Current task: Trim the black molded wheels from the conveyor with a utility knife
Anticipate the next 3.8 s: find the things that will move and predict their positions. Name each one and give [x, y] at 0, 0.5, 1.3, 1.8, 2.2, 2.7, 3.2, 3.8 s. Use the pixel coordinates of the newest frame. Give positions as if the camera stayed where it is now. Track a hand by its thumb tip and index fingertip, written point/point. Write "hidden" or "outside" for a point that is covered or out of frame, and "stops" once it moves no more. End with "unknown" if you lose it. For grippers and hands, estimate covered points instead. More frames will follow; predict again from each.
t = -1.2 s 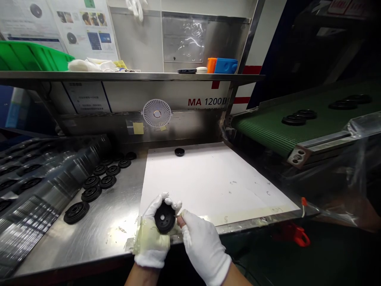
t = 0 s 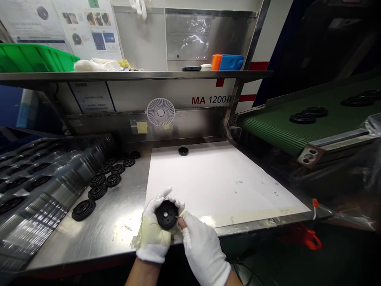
black molded wheel: [167, 214] [167, 217] [167, 215] [165, 217] [166, 217] [165, 218] [165, 216] [168, 230]
utility knife: [180, 217] [180, 218] [179, 218] [178, 220] [177, 222] [176, 225] [176, 228] [205, 240]
left hand: [164, 197]/[168, 189] [164, 199]/[168, 190] [171, 205]/[165, 194] [162, 200]/[166, 193] [160, 202]/[166, 191] [161, 202]/[165, 192] [161, 197]/[162, 196] [184, 223]/[162, 196]
right hand: [184, 221]/[182, 228] [183, 222]/[180, 226] [184, 222]/[182, 231] [182, 225]/[179, 229] [181, 226]/[178, 232] [180, 228]/[178, 235] [181, 229]/[178, 237] [197, 240]/[203, 253]

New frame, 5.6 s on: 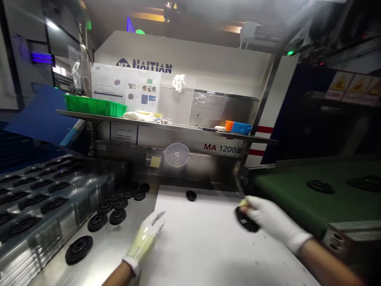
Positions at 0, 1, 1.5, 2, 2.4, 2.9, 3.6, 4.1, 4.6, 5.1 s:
black molded wheel: [246, 219] [152, 240] [173, 233] [159, 237] [160, 239] [163, 237] [165, 237] stops
utility knife: [246, 207] [183, 240] [190, 234] [170, 237] [169, 243] [172, 244] [173, 248] [177, 245] [177, 247] [175, 250]
left hand: [161, 217]/[165, 210] [158, 224]/[156, 215] [177, 214]/[176, 212] [162, 214]/[163, 212] [162, 217]/[164, 214] [165, 217]/[167, 214] [165, 217]/[167, 213] [167, 219]/[169, 215] stops
right hand: [245, 206]/[244, 213] [189, 248]/[184, 250] [192, 235]/[187, 242] [172, 240]/[169, 239] [173, 247]/[171, 253] [176, 247]/[174, 257] [175, 252]/[173, 261] [179, 249]/[175, 253] [179, 252]/[176, 256] [176, 254]/[174, 258]

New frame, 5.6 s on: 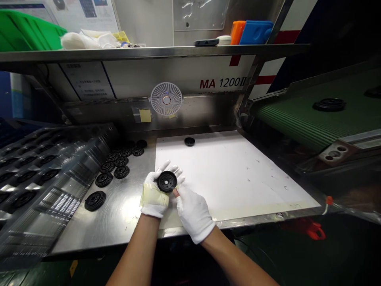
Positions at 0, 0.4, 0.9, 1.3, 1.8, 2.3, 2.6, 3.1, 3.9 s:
black molded wheel: [167, 181] [166, 182] [165, 184] [164, 187] [163, 185] [168, 185] [179, 194] [173, 194] [133, 192]
utility knife: [175, 188] [173, 190] [172, 193] [172, 195] [171, 196] [207, 181] [197, 186] [211, 189] [201, 151]
left hand: [162, 171]/[166, 164] [163, 171]/[162, 166] [161, 170]/[160, 167] [161, 171]/[159, 170] [158, 171]/[159, 167] [165, 175]/[164, 165] [179, 176]/[178, 169] [167, 175]/[173, 172] [131, 185]/[132, 172]
right hand: [177, 192]/[176, 195] [175, 194]/[175, 198] [174, 196]/[174, 201] [175, 197]/[174, 202] [175, 197]/[174, 204] [213, 183]/[205, 177] [199, 186]/[208, 193] [224, 197]/[207, 182] [199, 156]/[196, 152]

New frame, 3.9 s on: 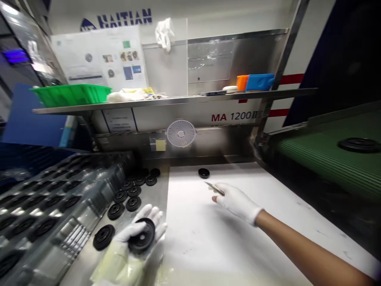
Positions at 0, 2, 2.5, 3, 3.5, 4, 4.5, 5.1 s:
black molded wheel: [142, 236] [126, 223] stops
black molded wheel: [204, 173] [175, 232] [179, 238] stops
utility knife: [215, 188] [208, 239] [193, 237] [190, 253] [187, 251] [189, 248] [189, 248] [187, 253]
left hand: [141, 226]/[142, 209] [173, 226]/[169, 214] [178, 219]/[179, 217] [177, 220]/[176, 217] [175, 219]/[173, 212] [177, 216]/[176, 215] stops
right hand: [213, 195]/[210, 189] [209, 253]/[202, 251] [196, 241]/[192, 244] [194, 253]/[194, 264] [191, 252]/[191, 262] [191, 252]/[190, 260] [192, 254]/[191, 263] [191, 257]/[188, 266]

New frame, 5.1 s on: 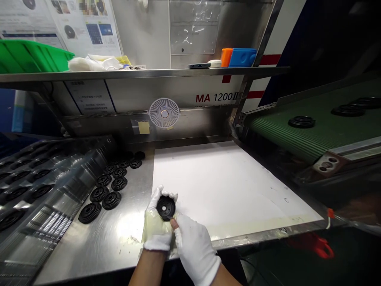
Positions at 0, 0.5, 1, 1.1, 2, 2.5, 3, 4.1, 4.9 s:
black molded wheel: [166, 207] [167, 209] [166, 211] [165, 210] [166, 216] [178, 248] [182, 246] [175, 219] [165, 208]
utility knife: [173, 218] [173, 221] [175, 220] [174, 221] [196, 219] [187, 215] [198, 227] [218, 192] [196, 219]
left hand: [163, 192]/[162, 189] [163, 192]/[162, 190] [164, 195]/[163, 191] [162, 197]/[163, 188] [159, 195]/[168, 191] [181, 209]/[199, 248] [184, 208]/[198, 222] [171, 197]/[181, 198] [159, 191]/[161, 188]
right hand: [177, 220]/[175, 228] [177, 221]/[176, 230] [179, 222]/[177, 230] [178, 222]/[176, 230] [205, 220]/[198, 223] [195, 214]/[188, 220] [207, 227]/[203, 233] [209, 198]/[213, 200] [197, 221]/[191, 209]

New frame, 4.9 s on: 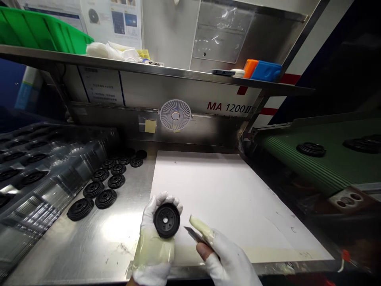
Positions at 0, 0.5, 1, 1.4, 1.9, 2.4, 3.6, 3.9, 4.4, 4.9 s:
black molded wheel: [167, 221] [170, 235] [173, 233] [168, 238] [167, 240] [166, 242] [164, 242] [164, 241] [164, 242] [175, 248]
utility knife: [199, 239] [242, 225] [237, 234] [232, 242] [225, 253] [220, 250] [216, 248] [215, 247] [213, 246] [221, 236]
left hand: [162, 199]/[165, 196] [161, 211]/[173, 198] [172, 203]/[172, 200] [166, 211]/[164, 204] [165, 211]/[162, 205] [161, 216]/[163, 208] [163, 217]/[161, 209] [164, 215]/[162, 209] [162, 217]/[158, 204] [184, 237]/[180, 227]
right hand: [201, 242]/[194, 225] [245, 218]/[244, 199] unknown

